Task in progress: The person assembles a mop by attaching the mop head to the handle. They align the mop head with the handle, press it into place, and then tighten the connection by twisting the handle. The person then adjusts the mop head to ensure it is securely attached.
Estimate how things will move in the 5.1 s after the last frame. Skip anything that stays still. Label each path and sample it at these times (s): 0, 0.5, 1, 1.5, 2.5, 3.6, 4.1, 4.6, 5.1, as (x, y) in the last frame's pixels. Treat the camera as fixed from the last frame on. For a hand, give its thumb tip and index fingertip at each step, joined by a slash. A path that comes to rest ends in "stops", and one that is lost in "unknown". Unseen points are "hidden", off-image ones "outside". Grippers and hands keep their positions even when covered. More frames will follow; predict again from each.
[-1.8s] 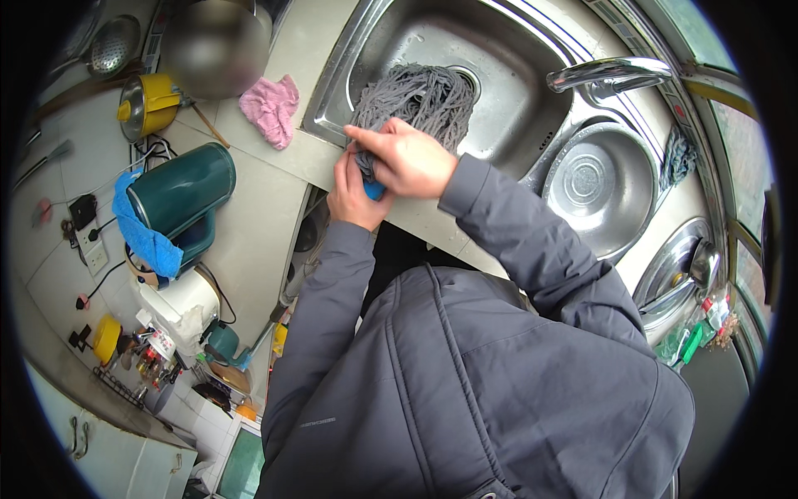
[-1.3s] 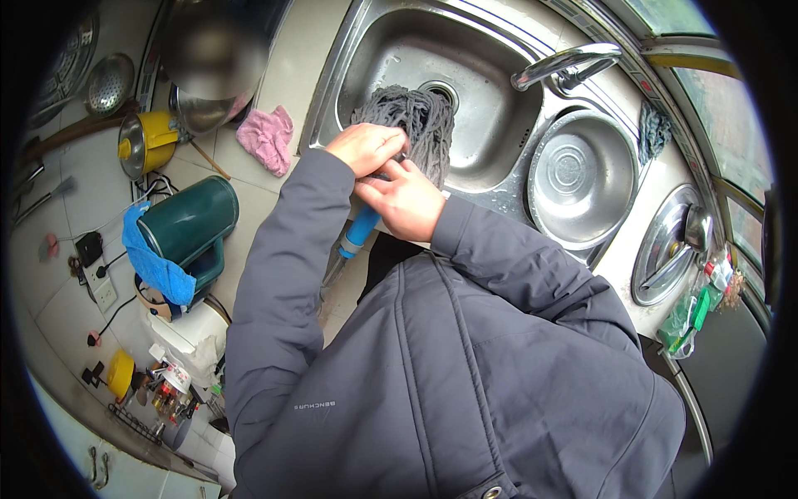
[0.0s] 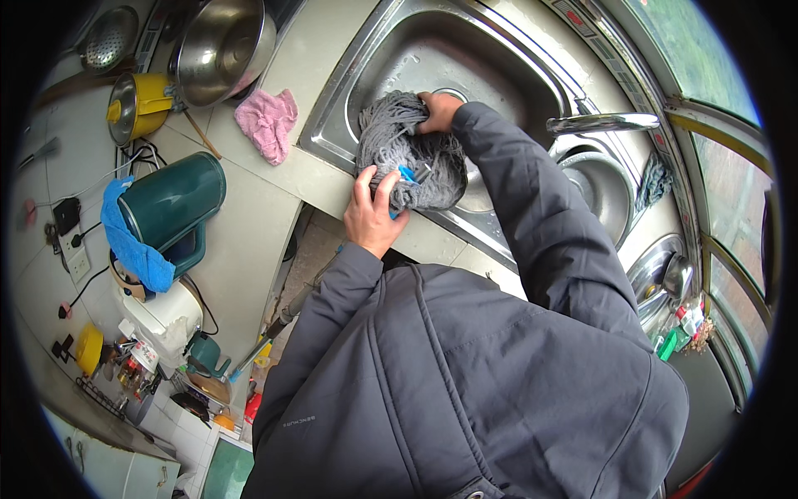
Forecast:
grey string mop with blue handle: (401, 156) (425, 168) (417, 167) (416, 166) (413, 175) (423, 179) stops
left hand: (401, 210)/(396, 174) (406, 211)/(403, 175) (410, 209)/(408, 173) (410, 208)/(406, 167) (375, 257)/(363, 241) (375, 261)/(365, 246) (372, 264)/(363, 247) stops
right hand: (418, 131)/(418, 98) (466, 165)/(458, 137) (451, 171)/(453, 127) (448, 173)/(445, 122) (455, 178)/(454, 124) (465, 180)/(459, 133) stops

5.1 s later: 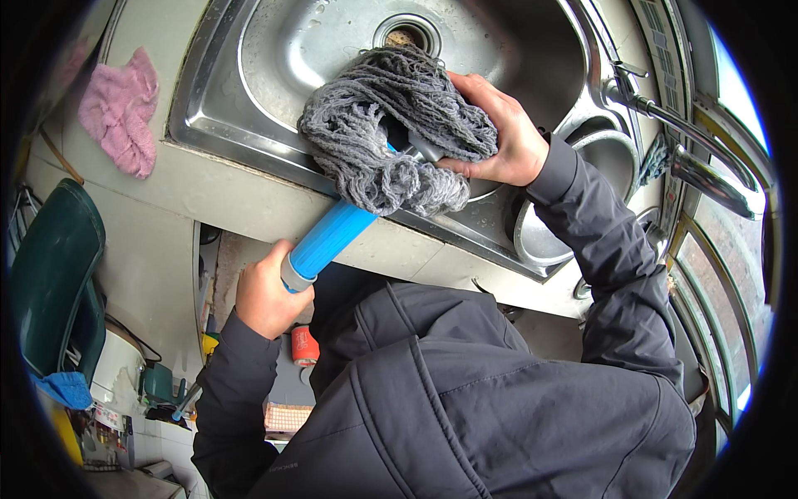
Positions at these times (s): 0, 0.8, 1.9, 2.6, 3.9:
grey string mop with blue handle: (377, 152) (379, 164) (394, 160) (390, 177) (377, 179)
left hand: (307, 280)/(297, 257) (306, 274)/(291, 256) (322, 291)/(312, 266) (329, 307)/(296, 252) (331, 296)/(321, 285)
right hand: (443, 165)/(437, 76) (433, 169)/(428, 116) (457, 186)/(458, 92) (472, 201)/(451, 97) (483, 211)/(463, 96)

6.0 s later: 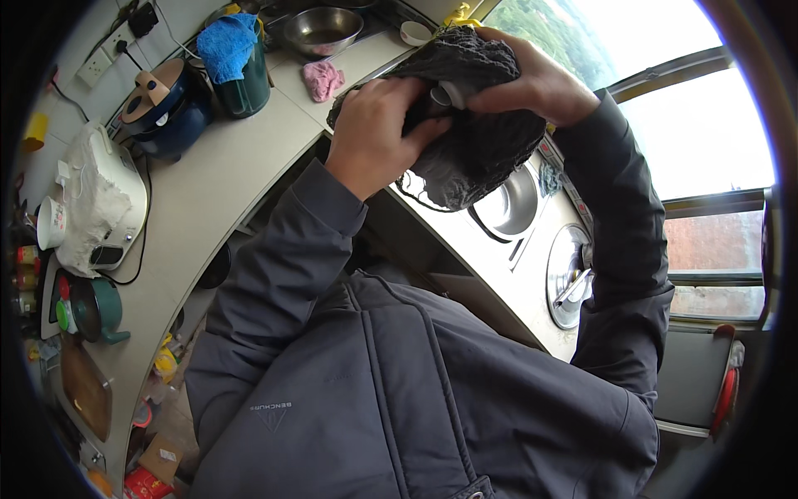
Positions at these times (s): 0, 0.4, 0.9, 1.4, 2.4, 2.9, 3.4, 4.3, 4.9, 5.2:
grey string mop with blue handle: (455, 131) (476, 140) (483, 123) (491, 118) (503, 130) (512, 129) (512, 120) (376, 143) (465, 84) (463, 105)
left hand: (444, 119)/(427, 95) (471, 132)/(458, 118) (478, 120)/(458, 103) (493, 123)/(475, 104) (502, 133)/(483, 113) (508, 144)/(496, 115) (511, 149)/(508, 119) (411, 162)/(415, 131) (478, 134)/(466, 98) (478, 145)/(467, 116)
right hand: (478, 104)/(469, 39) (485, 113)/(484, 50) (492, 82)/(484, 62) (501, 98)/(501, 54) (509, 98)/(505, 79) (516, 105)/(512, 75) (521, 112)/(506, 64) (413, 137)/(397, 82) (502, 80)/(480, 32) (504, 110)/(482, 52)

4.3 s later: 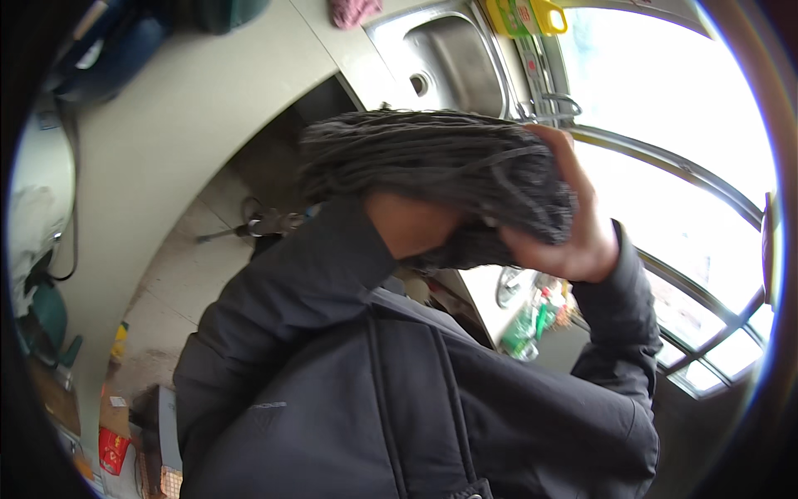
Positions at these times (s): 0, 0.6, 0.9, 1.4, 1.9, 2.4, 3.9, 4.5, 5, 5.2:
grey string mop with blue handle: (443, 175) (611, 236) (584, 232) (582, 221) (586, 184) (601, 207) (606, 211) (608, 198) (601, 220) (599, 227)
left hand: (467, 202)/(489, 168) (578, 269)/(592, 226) (566, 266)/(573, 226) (574, 252)/(574, 225) (594, 230)/(602, 197) (594, 225)/(596, 194) (591, 219)/(593, 188) (593, 227)/(607, 194) (584, 218)/(604, 187) (586, 223)/(604, 191)
right hand: (515, 231)/(526, 131) (646, 298)/(665, 202) (620, 293)/(641, 196) (632, 283)/(648, 218) (652, 238)/(662, 175) (645, 237)/(648, 178) (648, 236)/(651, 208) (650, 234)/(670, 183) (656, 221)/(653, 196) (656, 222)/(653, 197)

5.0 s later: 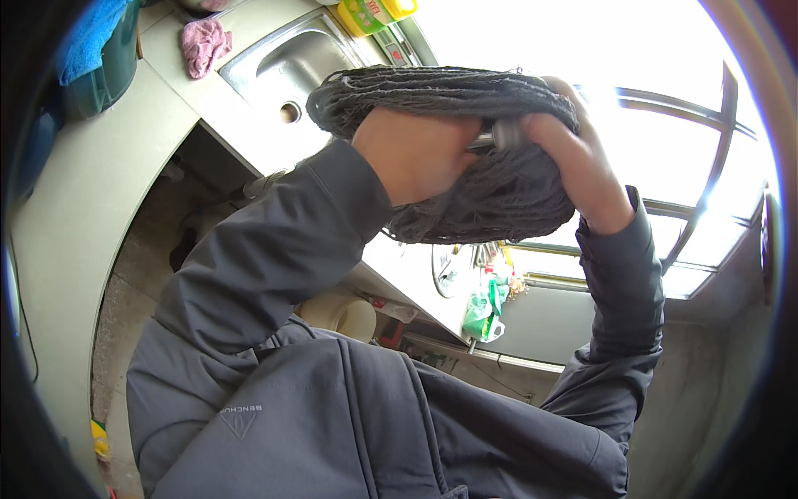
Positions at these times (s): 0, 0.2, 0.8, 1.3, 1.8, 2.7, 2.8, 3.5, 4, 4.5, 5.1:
grey string mop with blue handle: (476, 150) (477, 157) (480, 158) (488, 176) (483, 168) (485, 169) (485, 171) (487, 163) (479, 156) (488, 170) (489, 177)
left hand: (461, 158)/(469, 119) (465, 162)/(471, 122) (470, 169)/(476, 136) (472, 181)/(477, 145) (480, 188)/(484, 158) (477, 182)/(479, 154) (476, 180)/(477, 150) (473, 182)/(476, 164) (483, 199)/(491, 172) (478, 190)/(484, 164) (477, 200)/(485, 172)
right hand: (532, 119)/(522, 100) (532, 120)/(523, 101) (530, 141)/(529, 106) (533, 158)/(528, 132) (534, 173)/(533, 119) (537, 166)/(526, 124) (536, 159)/(523, 127) (542, 171)/(535, 118) (539, 192)/(531, 120) (537, 169)/(526, 129) (540, 185)/(534, 134)

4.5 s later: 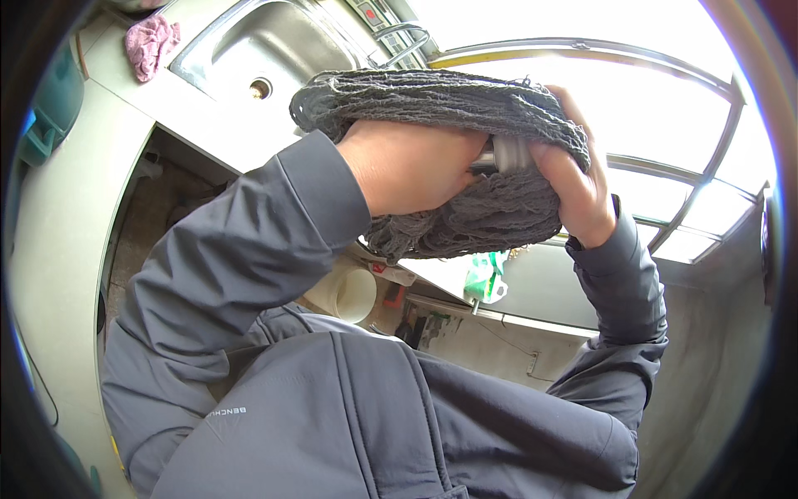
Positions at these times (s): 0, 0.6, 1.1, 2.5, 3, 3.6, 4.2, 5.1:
grey string mop with blue handle: (476, 143) (478, 153) (477, 139) (475, 155) (470, 150) (466, 132) (464, 130) (473, 130)
left hand: (466, 167)/(471, 134) (465, 180)/(473, 144) (472, 176)/(493, 135) (455, 162)/(454, 147) (447, 146)/(451, 134) (450, 146)/(455, 129) (444, 139)/(452, 122) (460, 145)/(465, 121)
right hand: (538, 144)/(522, 92) (542, 164)/(532, 98) (544, 152)/(514, 78) (534, 198)/(538, 137) (528, 170)/(560, 129) (533, 147)/(552, 97) (529, 149)/(559, 93) (548, 142)/(545, 76)

